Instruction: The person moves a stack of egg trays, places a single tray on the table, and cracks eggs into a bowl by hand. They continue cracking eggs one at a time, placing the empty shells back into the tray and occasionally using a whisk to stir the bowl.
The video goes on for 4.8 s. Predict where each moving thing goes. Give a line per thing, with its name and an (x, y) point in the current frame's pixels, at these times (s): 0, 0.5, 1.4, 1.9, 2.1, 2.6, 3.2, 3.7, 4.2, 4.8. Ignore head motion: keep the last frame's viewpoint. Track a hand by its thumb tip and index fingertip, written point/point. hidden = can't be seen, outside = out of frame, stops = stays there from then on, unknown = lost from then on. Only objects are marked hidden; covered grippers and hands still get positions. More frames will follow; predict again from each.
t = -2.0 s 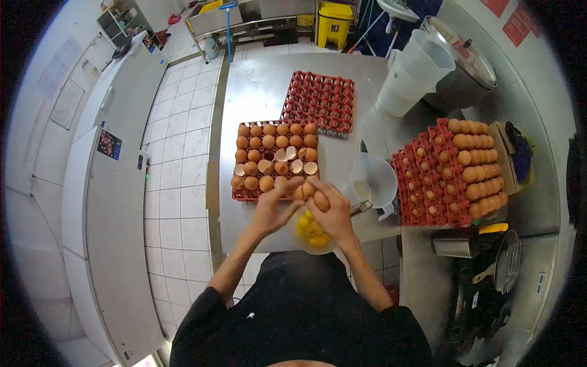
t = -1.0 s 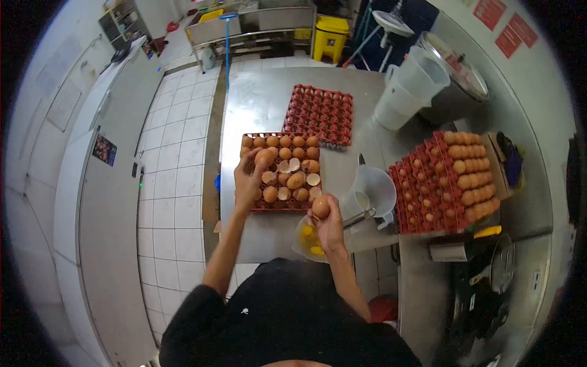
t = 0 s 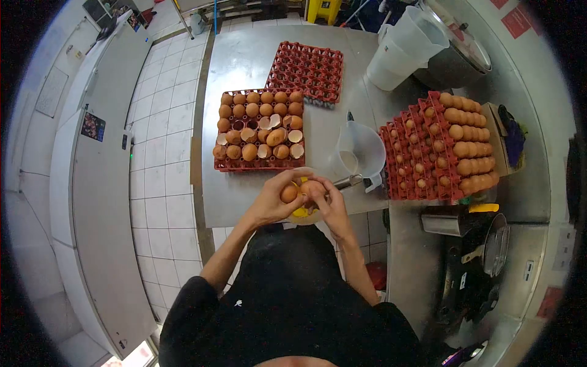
brown egg: (313, 190) (316, 189) (254, 137) hidden hidden hidden hidden hidden hidden hidden
brown egg: (290, 193) (291, 194) (231, 144) (217, 182) (215, 181) (254, 137) (302, 174) (282, 179) (290, 186) (262, 174)
brown egg: (224, 125) (224, 125) (224, 125) (243, 132) (252, 135) (286, 148) (325, 185) (308, 182) (311, 186) (287, 173)
left hand: (303, 194)/(305, 170) (304, 194)/(310, 177) (248, 147)/(242, 129) (221, 174)/(223, 170) (218, 177)/(220, 169) (269, 147)/(250, 124) (306, 176)/(311, 158) (296, 184)/(302, 163) (300, 191)/(307, 171) (275, 178)/(280, 156)
right hand: (310, 189)/(310, 176) (313, 198)/(317, 175) (261, 149)/(259, 122) (216, 131)/(214, 118) (217, 127)/(215, 113) (294, 139)/(279, 134) (314, 182)/(322, 168) (302, 188)/(307, 168) (307, 192)/(312, 168) (293, 181)/(288, 152)

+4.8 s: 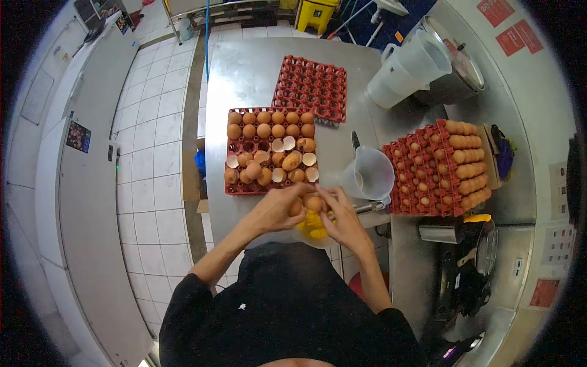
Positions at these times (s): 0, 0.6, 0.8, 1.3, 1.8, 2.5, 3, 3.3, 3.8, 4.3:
brown egg: (294, 206) (230, 194) (235, 203) (216, 169) (321, 204) (316, 214) (315, 211) (313, 210) (226, 149) (230, 153)
brown egg: (234, 131) (234, 131) (233, 131) (253, 122) (334, 204) (331, 213) (330, 211) (329, 211) (239, 141) hidden
left hand: (304, 208)/(309, 186) (243, 182)/(238, 181) (241, 201)/(238, 189) (227, 172)/(210, 151) (329, 211)/(321, 187) (323, 220)/(327, 201) (323, 214)/(329, 198) (319, 214)/(326, 197) (236, 150)/(229, 135) (234, 153)/(230, 141)
right hand: (322, 210)/(317, 182) (250, 132)/(251, 120) (230, 137)/(227, 125) (250, 117)/(249, 111) (346, 202)/(336, 188) (328, 220)/(333, 202) (337, 224)/(339, 199) (337, 224)/(337, 197) (242, 144)/(238, 124) (245, 137)/(244, 118)

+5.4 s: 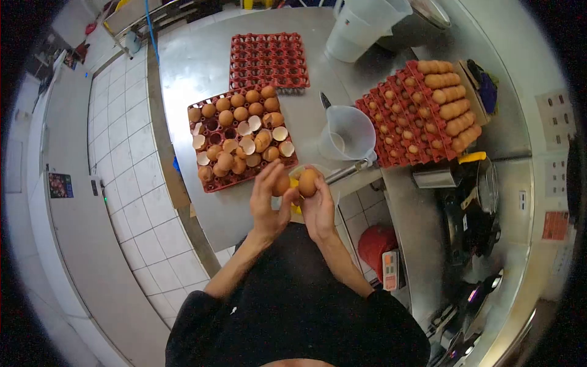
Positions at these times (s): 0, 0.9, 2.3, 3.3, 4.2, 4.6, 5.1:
brown egg: (280, 183) hidden (191, 171) (295, 178) (315, 189) (288, 172) hidden
brown egg: (226, 117) (226, 117) hidden (322, 183) (334, 199) (314, 180) (269, 145)
left hand: (298, 187)/(289, 166) (307, 196)/(309, 174) (200, 163)/(192, 153) (301, 175)/(293, 159) (307, 193)/(314, 174) (282, 181)/(285, 158) (235, 122)/(224, 106)
right hand: (319, 176)/(306, 164) (311, 197)/(315, 175) (220, 122)/(215, 110) (318, 177)/(313, 161) (322, 197)/(321, 175) (298, 180)/(294, 157) (250, 146)/(255, 132)

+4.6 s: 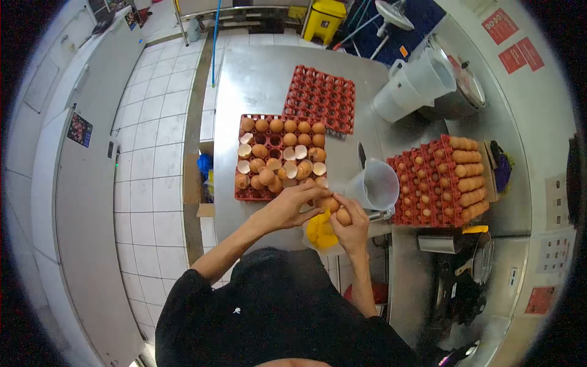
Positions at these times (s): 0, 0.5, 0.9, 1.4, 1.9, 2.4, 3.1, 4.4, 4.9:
brown egg: (344, 217) (315, 176) (334, 213) (353, 212) (371, 225) (376, 238) (360, 216) hidden (359, 222)
brown egg: (290, 139) (290, 139) (290, 138) (336, 204) (346, 217) (345, 230) (336, 202) hidden hidden
brown egg: (305, 139) (305, 139) (305, 139) (305, 139) (305, 139) (305, 139) (305, 139) hidden (327, 213)
left hand: (321, 209)/(330, 191) (289, 145)/(283, 128) (292, 133)/(287, 123) (333, 209)/(324, 187) (351, 223)/(343, 205) (345, 232)/(343, 217) (335, 207)/(340, 189) (360, 199)/(357, 178) (346, 222)/(338, 205)
right hand: (332, 212)/(336, 192) (300, 171)/(306, 160) (336, 198)/(332, 198) (355, 208)/(347, 195) (362, 222)/(357, 209) (353, 239)/(355, 217) (336, 217)/(343, 191) (371, 213)/(359, 210) (359, 210)/(353, 203)

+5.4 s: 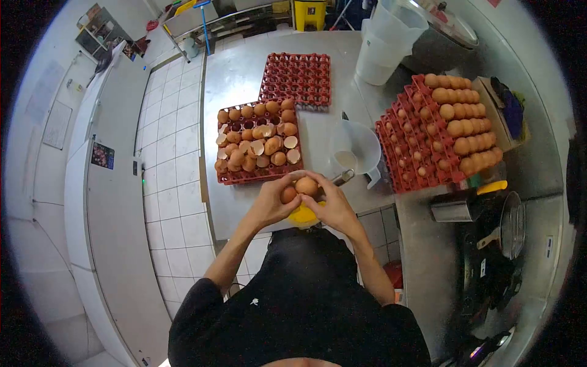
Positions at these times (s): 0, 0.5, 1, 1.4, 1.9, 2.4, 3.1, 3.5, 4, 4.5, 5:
brown egg: (307, 186) (301, 195) (245, 136) hidden hidden hidden hidden hidden hidden hidden hidden
brown egg: (289, 194) (288, 202) (237, 150) (231, 141) (246, 153) (299, 187) (286, 181) (301, 192) (302, 192) (235, 139) hidden
brown egg: (288, 116) (288, 116) (288, 116) (287, 115) (291, 139) (316, 193) (316, 191) (316, 198) (316, 200) (243, 145) (289, 175)
left hand: (301, 193)/(303, 173) (295, 201)/(300, 182) (244, 146)/(236, 132) (234, 138)/(230, 128) (254, 151)/(237, 130) (302, 185)/(295, 166) (289, 178)/(283, 167) (299, 198)/(299, 181) (294, 195)/(299, 177) (233, 143)/(232, 128) (263, 100)/(265, 92)
right hand: (304, 192)/(304, 174) (312, 202)/(306, 180) (254, 146)/(244, 126) (277, 115)/(284, 102) (296, 130)/(289, 125) (319, 189)/(317, 181) (308, 189)/(314, 177) (304, 196)/(309, 180) (305, 198)/(309, 179) (240, 147)/(241, 125) (277, 164)/(288, 164)

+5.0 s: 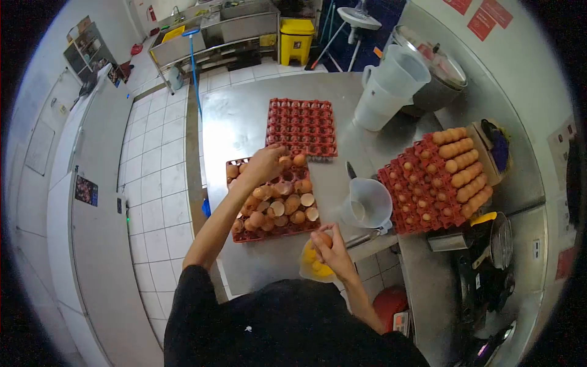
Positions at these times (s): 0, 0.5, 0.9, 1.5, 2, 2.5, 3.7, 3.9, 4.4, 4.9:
brown egg: (323, 240) (342, 252) (328, 245) (345, 251) (349, 257) (306, 203) (333, 246) (341, 248) (352, 261) (352, 260)
brown egg: (300, 160) (310, 158) (304, 241) (327, 246) (335, 250) (291, 197) hidden hidden hidden hidden
brown egg: (285, 162) (285, 162) (285, 162) (285, 162) (285, 162) (285, 162) (323, 241) (329, 245) (335, 256) (334, 255)
left hand: (283, 159)/(284, 150) (311, 160)/(311, 147) (322, 247)/(306, 235) (325, 248)/(323, 234) (325, 256)/(332, 240) (292, 206)/(285, 190) (320, 244)/(307, 228) (324, 247)/(313, 231) (335, 258)/(333, 242) (328, 260)/(339, 243)
right hand: (313, 232)/(319, 229) (346, 239)/(339, 238) (331, 235)/(323, 228) (333, 252)/(330, 236) (340, 254)/(337, 239) (294, 204)/(301, 192) (337, 236)/(328, 227) (340, 243)/(334, 233) (340, 263)/(339, 244) (345, 262)/(340, 246)

